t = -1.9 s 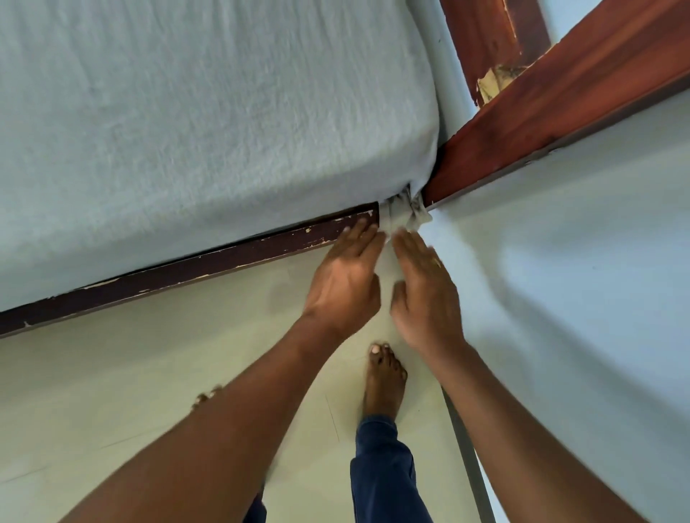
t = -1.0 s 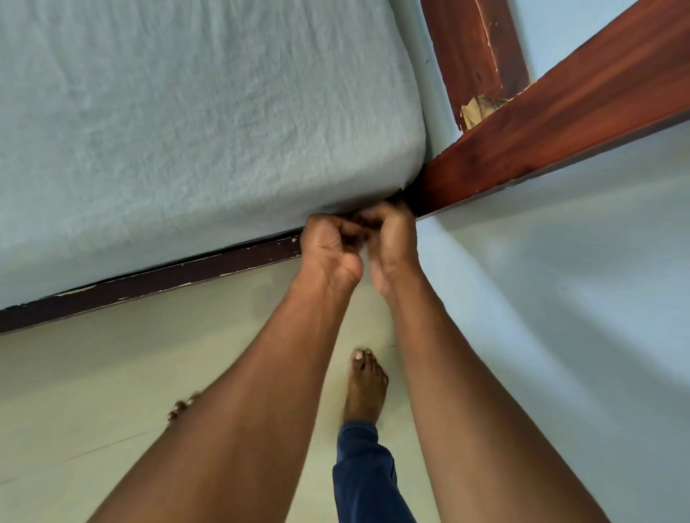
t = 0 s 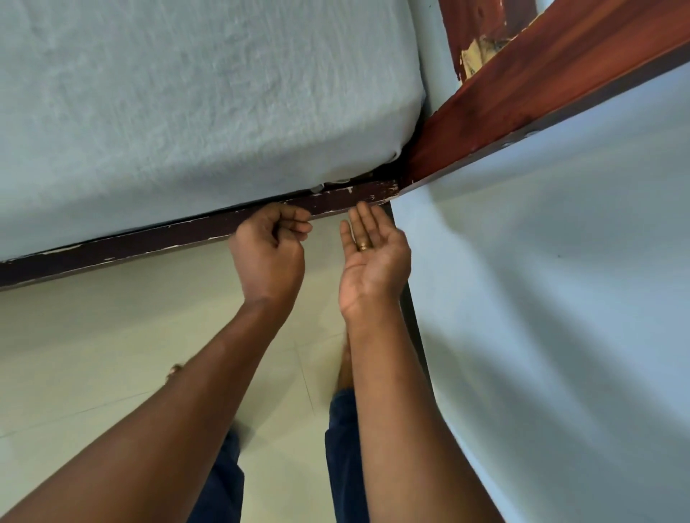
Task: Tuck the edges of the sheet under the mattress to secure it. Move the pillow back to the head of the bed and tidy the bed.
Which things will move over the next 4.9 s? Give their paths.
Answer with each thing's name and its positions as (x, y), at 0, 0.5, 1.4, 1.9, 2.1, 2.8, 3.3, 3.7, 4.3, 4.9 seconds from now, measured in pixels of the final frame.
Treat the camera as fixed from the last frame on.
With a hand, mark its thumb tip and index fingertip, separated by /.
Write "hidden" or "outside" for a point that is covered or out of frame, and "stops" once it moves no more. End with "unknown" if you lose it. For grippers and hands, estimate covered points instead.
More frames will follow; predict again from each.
white bed sheet: (199, 102) (216, 99) outside outside stops
left hand: (278, 237)/(307, 218) (264, 246)/(291, 226) (179, 256)/(210, 233) (23, 262)/outside outside unknown
right hand: (372, 225)/(362, 210) (393, 159)/(329, 136) (365, 130)/(312, 134) (155, 212)/(188, 111) (134, 263)/(162, 148) unknown

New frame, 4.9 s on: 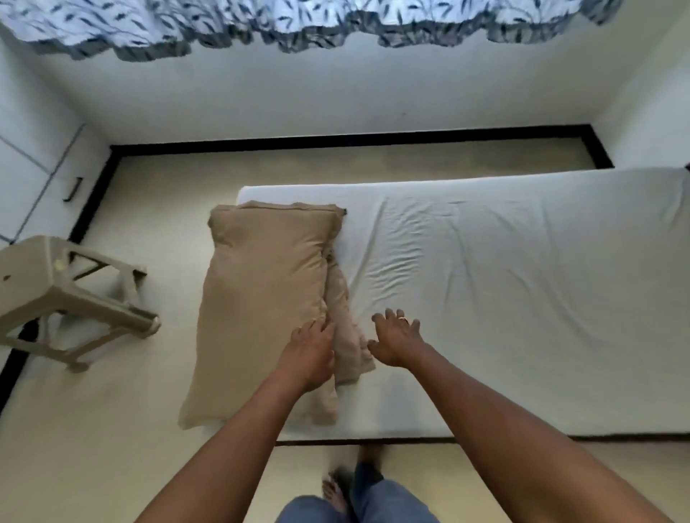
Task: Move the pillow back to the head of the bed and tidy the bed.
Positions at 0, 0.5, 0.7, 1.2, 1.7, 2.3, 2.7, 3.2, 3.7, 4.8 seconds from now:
white bed sheet: (496, 307) (496, 307) (496, 307) (441, 273) (459, 273) (464, 279) (468, 275) (485, 266) (492, 272) (552, 270)
left hand: (328, 350)/(332, 324) (387, 302)/(395, 286) (384, 278)/(385, 264) (383, 279)/(375, 264) (428, 282)/(424, 264) (459, 315)/(463, 295) (480, 270)/(474, 253) (504, 280)/(497, 262) (550, 288)/(544, 270) (656, 299)/(657, 281)
right hand: (368, 342)/(377, 321) (412, 331)/(425, 314) (400, 279)/(405, 261) (410, 270)/(423, 255) (443, 278)/(451, 262) (501, 309)/(519, 297) (516, 278)/(522, 264) (561, 283)/(570, 272) (609, 285)/(616, 276) (656, 258)/(659, 248)

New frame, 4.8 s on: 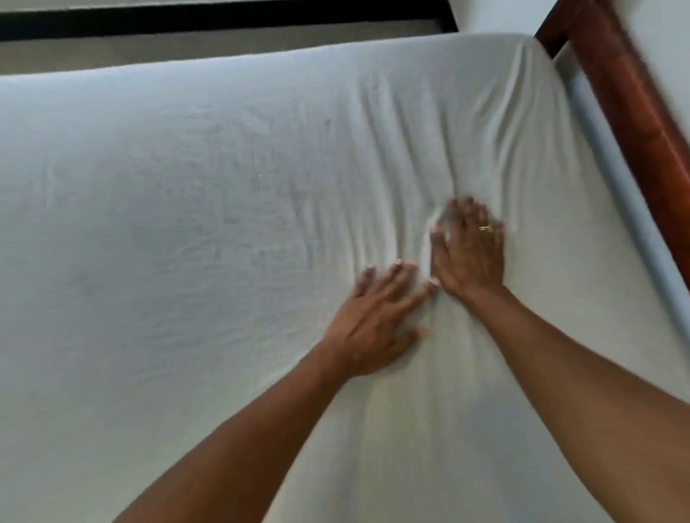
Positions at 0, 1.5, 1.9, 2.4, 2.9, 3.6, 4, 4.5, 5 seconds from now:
white bed sheet: (237, 270) (352, 220) (342, 221) (368, 202) (362, 201) (384, 178) (379, 241) (374, 262) (343, 307)
left hand: (416, 326)/(426, 280) (492, 203)/(489, 168) (526, 281)/(539, 269) (514, 243)/(511, 200) (587, 246)/(586, 216) (562, 189)/(575, 172) (560, 293)/(554, 253) (482, 387)/(469, 334) outside
right hand: (439, 227)/(457, 202) (547, 204)/(557, 171) (522, 222)/(525, 185) (642, 252)/(634, 265) (636, 240)/(653, 248) (625, 244)/(643, 252) (640, 329)/(665, 312) (575, 355)/(624, 335) (611, 521)/(672, 509)

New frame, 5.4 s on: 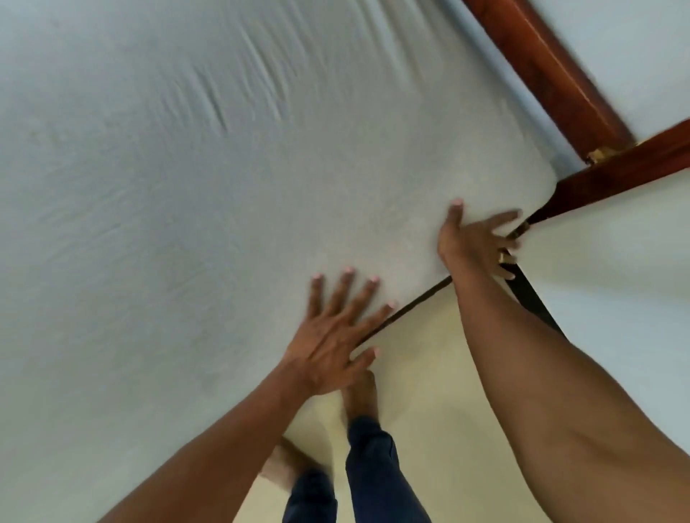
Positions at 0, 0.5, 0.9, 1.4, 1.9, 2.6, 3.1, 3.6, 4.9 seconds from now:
white bed sheet: (216, 216) (119, 218) (58, 245) outside outside outside outside stops
left hand: (380, 347)/(391, 300) (292, 350)/(256, 303) (140, 457)/(78, 446) outside outside outside unknown
right hand: (460, 202)/(513, 217) (270, 183)/(316, 145) (203, 439)/(147, 441) outside outside outside unknown

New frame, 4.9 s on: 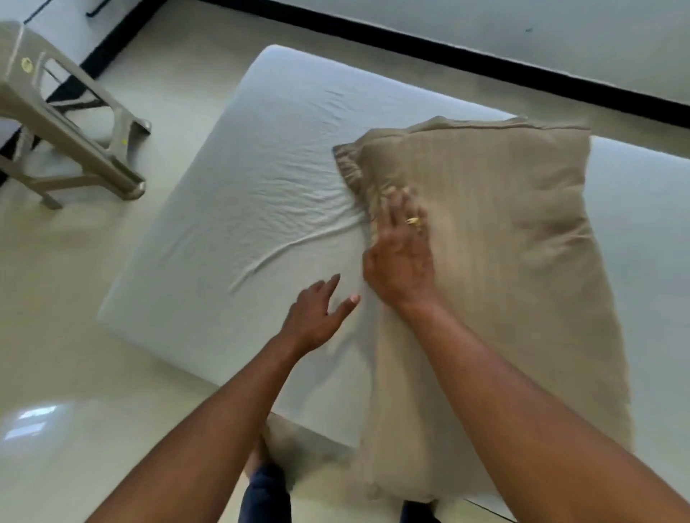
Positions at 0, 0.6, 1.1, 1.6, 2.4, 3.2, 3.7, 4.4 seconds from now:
white bed sheet: (313, 248) (272, 233) (310, 242) (294, 213) (315, 174) (326, 144) (292, 149) (276, 186)
large tan pillow: (491, 291) (503, 275) stops
left hand: (359, 298)/(338, 274) (220, 264)/(229, 237) (244, 174)/(252, 155) (288, 94)/(294, 80) (315, 60)/(316, 55) (342, 66)/(332, 79) (296, 63)/(318, 61) (236, 141)/(265, 147)
right hand: (377, 253)/(380, 206) (219, 286)/(227, 258) (233, 200)/(245, 178) (249, 129)/(267, 117) (327, 118)/(350, 125) (389, 92)/(410, 103) (302, 101)/(320, 105) (221, 176)/(233, 195)

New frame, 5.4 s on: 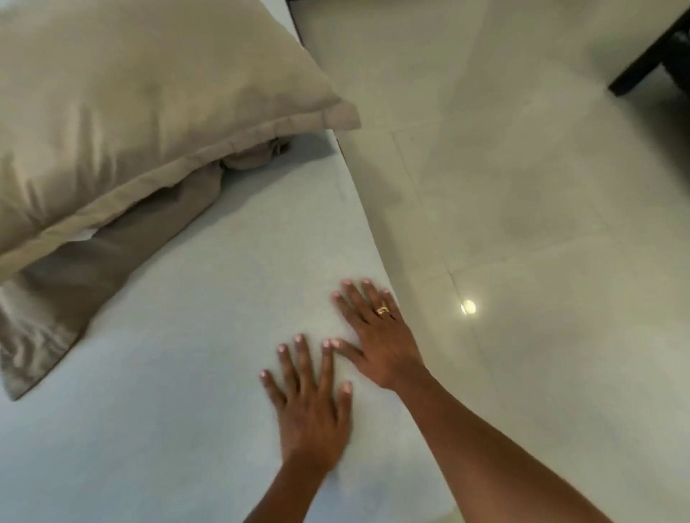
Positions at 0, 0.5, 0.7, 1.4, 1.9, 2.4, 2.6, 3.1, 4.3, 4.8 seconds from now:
white bed sheet: (205, 313) (203, 318) (105, 211) stops
large tan pillow: (129, 92) (129, 92) (129, 92) (114, 79) outside outside outside outside outside hidden
wrinkled brown pillow: (92, 270) (92, 270) (92, 270) (92, 270) (92, 270) (92, 270) (92, 270) (92, 270) (92, 270) (169, 202)
left hand: (347, 386)/(328, 344) (339, 266)/(306, 242) (418, 266)/(393, 256) (80, 67)/(117, 149) outside/(52, 50) outside outside outside outside (134, 117)/(146, 165)
right hand: (338, 337)/(341, 292) (325, 236)/(314, 197) (395, 200)/(417, 188) outside outside outside outside outside outside (63, 55)/(61, 71)

